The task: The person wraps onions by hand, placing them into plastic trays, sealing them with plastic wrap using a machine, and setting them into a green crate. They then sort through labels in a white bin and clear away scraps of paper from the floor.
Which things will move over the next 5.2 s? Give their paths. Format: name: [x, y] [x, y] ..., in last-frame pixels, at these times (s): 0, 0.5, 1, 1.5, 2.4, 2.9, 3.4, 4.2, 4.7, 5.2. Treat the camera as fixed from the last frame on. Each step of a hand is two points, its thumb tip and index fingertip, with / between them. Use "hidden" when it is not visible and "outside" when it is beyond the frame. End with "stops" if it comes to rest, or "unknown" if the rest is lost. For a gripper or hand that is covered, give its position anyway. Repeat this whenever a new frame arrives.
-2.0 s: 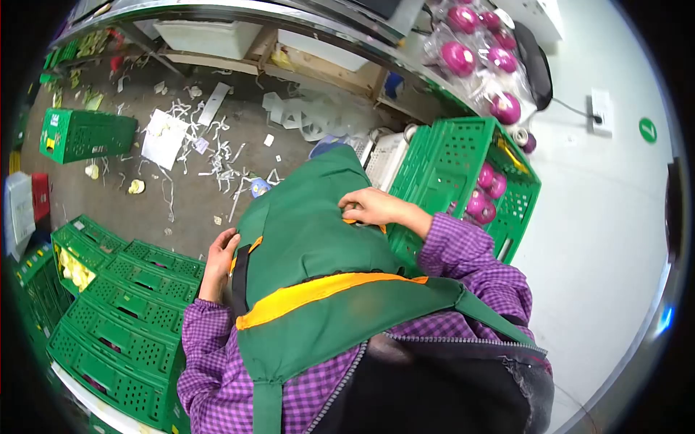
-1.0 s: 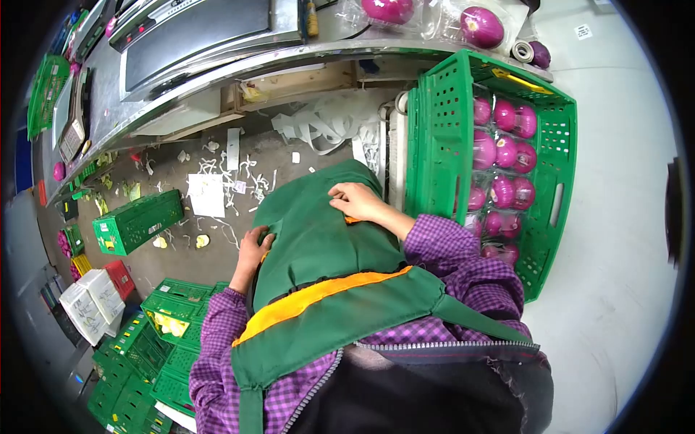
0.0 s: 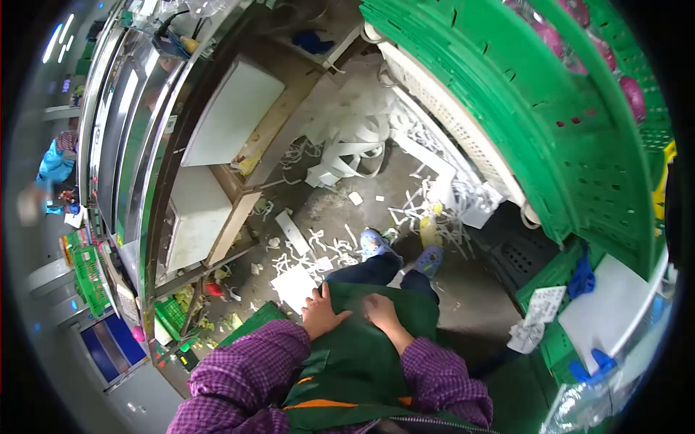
left hand: [348, 314]/[321, 285] [362, 312]/[336, 281] [366, 321]/[345, 293] [366, 332]/[349, 307] [352, 331]/[347, 303] [351, 316]/[355, 293] [335, 283]/[349, 283] [350, 399]/[357, 395] [333, 414]/[335, 409] [296, 419]/[298, 414]
right hand: [363, 301]/[363, 299] [365, 299]/[361, 300] [367, 307]/[364, 309] [399, 324]/[398, 318] [407, 380]/[418, 366] [371, 410]/[371, 395] [344, 405]/[343, 395] [302, 408]/[300, 398] [257, 370]/[258, 362] [281, 382]/[283, 375]

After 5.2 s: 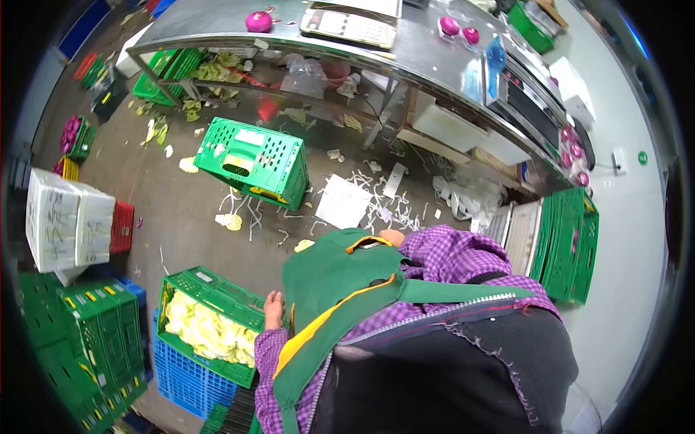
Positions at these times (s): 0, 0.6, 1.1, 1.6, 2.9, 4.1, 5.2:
white foam box with black, red and green items: [503, 149] [503, 149] [503, 149] hidden [508, 182] [454, 247] [473, 234]
left hand: [280, 293]/[276, 290] [323, 274]/[316, 269] [398, 239]/[390, 234] [440, 192]/[433, 193] [480, 185]/[479, 184] [439, 220]/[437, 218] [481, 210]/[479, 206]
right hand: [378, 244]/[381, 241] [419, 286]/[421, 285] [464, 269]/[462, 268] [507, 170]/[502, 171] [518, 199]/[513, 201] [473, 284]/[470, 283] [478, 283]/[474, 284]

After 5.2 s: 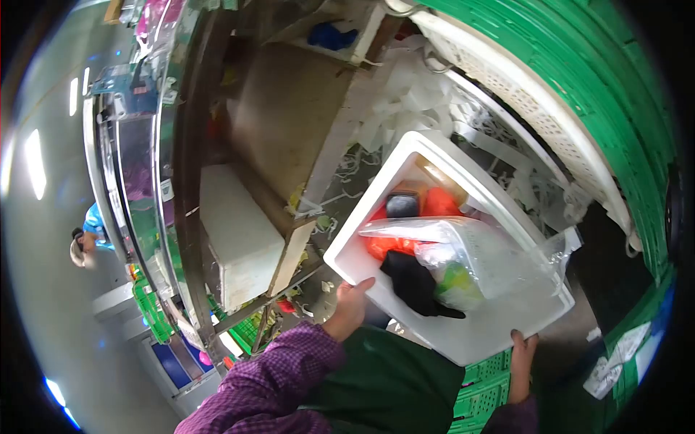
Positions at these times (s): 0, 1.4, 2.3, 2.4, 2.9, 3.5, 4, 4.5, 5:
white foam box with black, red and green items: [447, 250] [284, 221] [284, 159] stops
white foam box with label rolls: [239, 239] [239, 239] [239, 239] [237, 288] [256, 325] [267, 322] [267, 321] [243, 291] [248, 252]
left hand: [371, 281]/[368, 272] [226, 283]/[241, 273] [252, 293]/[254, 289] [251, 299]/[258, 296] [291, 358]/[298, 351] [291, 361]/[299, 355] [287, 359]/[296, 354] [236, 307]/[242, 303] [292, 299]/[295, 294]
right hand: [515, 334]/[521, 323] [267, 300]/[324, 264] [320, 314]/[327, 301] [353, 332]/[358, 316] [281, 352]/[283, 341] [284, 325]/[283, 319] [230, 311]/[230, 303] [344, 374]/[342, 368] [389, 367]/[391, 358]

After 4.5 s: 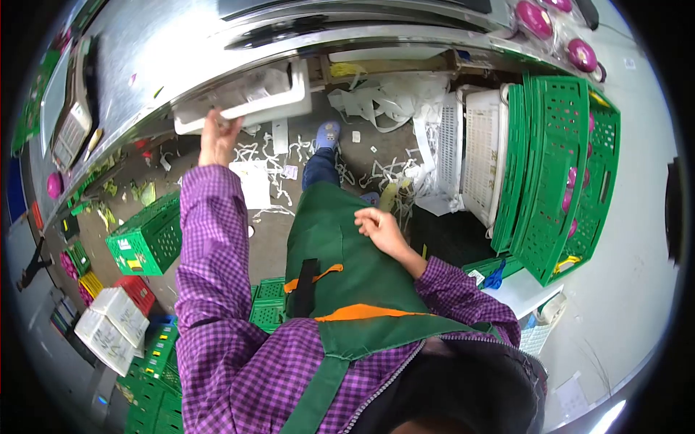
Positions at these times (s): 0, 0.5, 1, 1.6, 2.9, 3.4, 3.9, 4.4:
white foam box with label rolls: [244, 100] [268, 67] stops
bunch of white label backing paper strips: [378, 103] [378, 103] [378, 103] [399, 93] [406, 145] [417, 142] [435, 144] [435, 144]
left hand: [219, 112]/[221, 111] [270, 137]/[269, 134] [405, 125]/[414, 98] [413, 112]/[418, 107] [411, 136]/[415, 135] [414, 126]/[419, 125] [422, 141]/[431, 138] [416, 135]/[418, 129]
right hand: [363, 219]/[357, 214] [366, 228]/[362, 222] [385, 187]/[384, 183] [407, 170]/[409, 162] [406, 175]/[409, 165] [406, 174]/[408, 166] [399, 165]/[398, 160] [400, 170]/[394, 168]

